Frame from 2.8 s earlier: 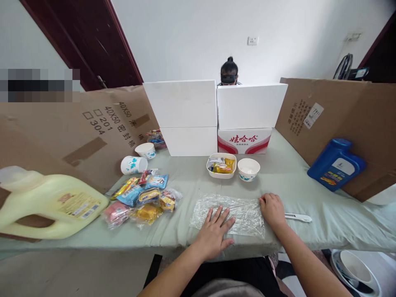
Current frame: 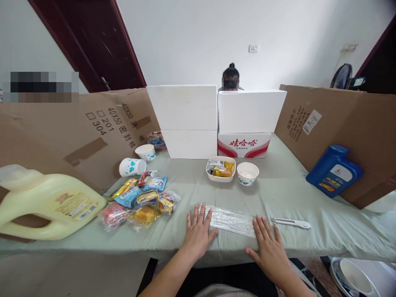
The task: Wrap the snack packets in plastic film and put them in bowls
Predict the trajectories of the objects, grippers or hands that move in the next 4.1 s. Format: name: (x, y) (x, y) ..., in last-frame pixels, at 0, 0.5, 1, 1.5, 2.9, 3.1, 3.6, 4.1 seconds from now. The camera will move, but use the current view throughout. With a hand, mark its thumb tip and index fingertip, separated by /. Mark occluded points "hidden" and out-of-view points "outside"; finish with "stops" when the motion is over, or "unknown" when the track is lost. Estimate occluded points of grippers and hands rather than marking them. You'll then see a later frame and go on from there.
clear plastic film sheet: (232, 221) (246, 244) (236, 218) (228, 214) (235, 218) (236, 218) (236, 220) (231, 214)
left hand: (215, 228)/(211, 211) (236, 242)/(243, 233) (235, 247)/(240, 239) (229, 241)/(230, 217) (231, 226)/(234, 225) (230, 227)/(235, 223) (230, 227)/(239, 213) (228, 221)/(234, 215)
right hand: (246, 246)/(252, 219) (270, 279)/(262, 282) (236, 204)/(233, 199) (231, 201)/(231, 197) (235, 214)/(236, 198) (240, 224)/(240, 202) (242, 230)/(237, 230) (236, 211)/(236, 209)

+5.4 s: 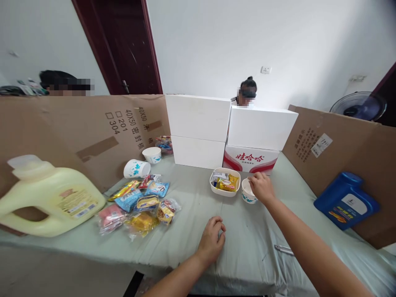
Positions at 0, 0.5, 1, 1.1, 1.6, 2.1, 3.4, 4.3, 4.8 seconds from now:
clear plastic film wrapper: (173, 207) (173, 207) (174, 211) (177, 211) (226, 233) (225, 232) (240, 240) (230, 261) (221, 261)
dark red and yellow snack packet: (166, 212) (166, 212) (166, 216) (171, 216) (223, 241) stops
white utility knife: (286, 251) (286, 251) (286, 251) (286, 251) (287, 252) (250, 241) (283, 250) stops
left hand: (221, 235)/(225, 233) (219, 236)/(225, 231) (165, 216)/(179, 202) (171, 215)/(181, 209) (225, 251)/(229, 238) (219, 242)/(222, 232) (216, 236)/(218, 221) (213, 237)/(220, 221) (211, 240)/(215, 233)
right hand: (249, 183)/(248, 181) (236, 207)/(236, 206) (279, 268)/(277, 257) (280, 266)/(278, 256) (288, 251)/(283, 244) (252, 242)/(244, 236) (257, 242)/(254, 229) (243, 237)/(239, 219) (242, 239)/(241, 228)

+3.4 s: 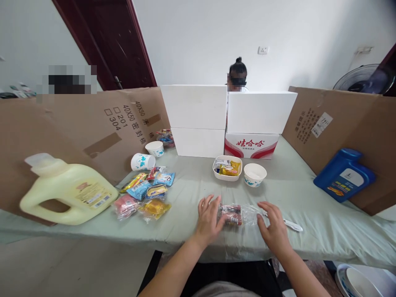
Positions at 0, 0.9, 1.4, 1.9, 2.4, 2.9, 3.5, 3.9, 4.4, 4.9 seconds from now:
clear plastic film wrapper: (244, 216) (236, 234) (229, 235) (222, 227) (227, 227) (221, 222) (222, 217) (235, 233) (222, 229) (231, 233)
dark red and yellow snack packet: (230, 214) (231, 215) (231, 216) (231, 218) (237, 222) (225, 174) (226, 159) stops
left hand: (222, 214)/(222, 200) (219, 215)/(225, 200) (217, 218)/(220, 212) (211, 190)/(215, 187) (236, 234)/(239, 216) (226, 182)/(228, 168) (231, 154)/(229, 151) (241, 210)/(241, 207) (217, 214)/(222, 205) (232, 213)/(233, 202)
right hand: (259, 215)/(256, 205) (246, 214)/(242, 199) (246, 215)/(245, 207) (243, 208)/(236, 201) (245, 206)/(238, 203) (243, 208)/(236, 206) (241, 206)/(235, 206) (236, 214)/(232, 205) (230, 220)/(234, 204) (237, 214)/(237, 201)

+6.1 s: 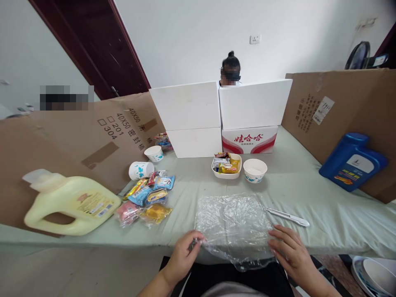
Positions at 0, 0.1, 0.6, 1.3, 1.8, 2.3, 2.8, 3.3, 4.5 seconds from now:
clear plastic film wrapper: (234, 229) (233, 231) (232, 219) (232, 221) (234, 218) (230, 221) (231, 219) (229, 214) (244, 226)
left hand: (200, 239)/(204, 239) (198, 229)/(201, 229) (200, 209)/(200, 206) (200, 210)/(203, 203) (236, 225)/(236, 206) (204, 242)/(208, 225) (197, 222)/(200, 224) (202, 207)/(203, 208) (233, 220)/(232, 207)
right hand: (274, 248)/(266, 242) (272, 244)/(266, 242) (263, 224)/(266, 209) (263, 224)/(261, 215) (235, 224)/(237, 204) (258, 247)/(253, 228) (264, 231)/(259, 229) (255, 207)/(256, 206) (278, 257)/(267, 251)

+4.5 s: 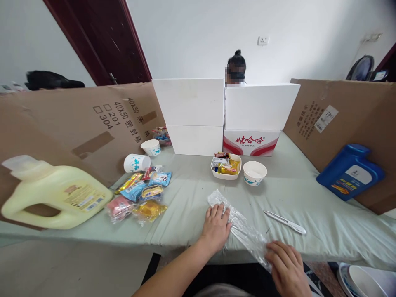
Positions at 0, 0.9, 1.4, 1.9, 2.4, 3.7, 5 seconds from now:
clear plastic film wrapper: (241, 229) (235, 222) (234, 216) (234, 221) (233, 220) (232, 217) (230, 215)
left hand: (230, 223)/(230, 209) (234, 239)/(243, 231) (220, 232)/(232, 218) (231, 230)/(233, 229) (233, 219)/(238, 213) (228, 213)/(233, 212) (218, 204)/(221, 201)
right hand: (274, 264)/(264, 257) (234, 204)/(231, 201) (236, 201)/(233, 196) (235, 201)/(232, 198) (238, 220)/(234, 213) (236, 207)/(238, 210) (231, 227)/(228, 215)

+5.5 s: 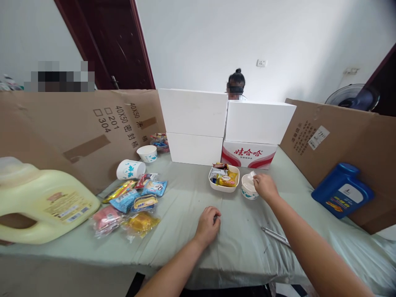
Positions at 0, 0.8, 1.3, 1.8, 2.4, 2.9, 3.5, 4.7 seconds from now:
clear plastic film wrapper: (249, 179) (254, 185) (256, 189) stops
white utility knife: (278, 237) (278, 237) (278, 237) (283, 239) (284, 239) (259, 229) (271, 232) (274, 235)
yellow snack packet in film: (142, 224) (142, 224) (140, 225) (186, 227) (226, 222) (230, 223) (229, 227) (221, 231)
left hand: (217, 219)/(220, 218) (217, 220)/(221, 217) (125, 235)/(138, 218) (179, 232)/(184, 222) (218, 205)/(220, 206) (221, 233)/(229, 224) (227, 237)/(228, 227) (218, 233)/(219, 222)
right hand: (253, 179)/(252, 179) (242, 201)/(243, 197) unknown

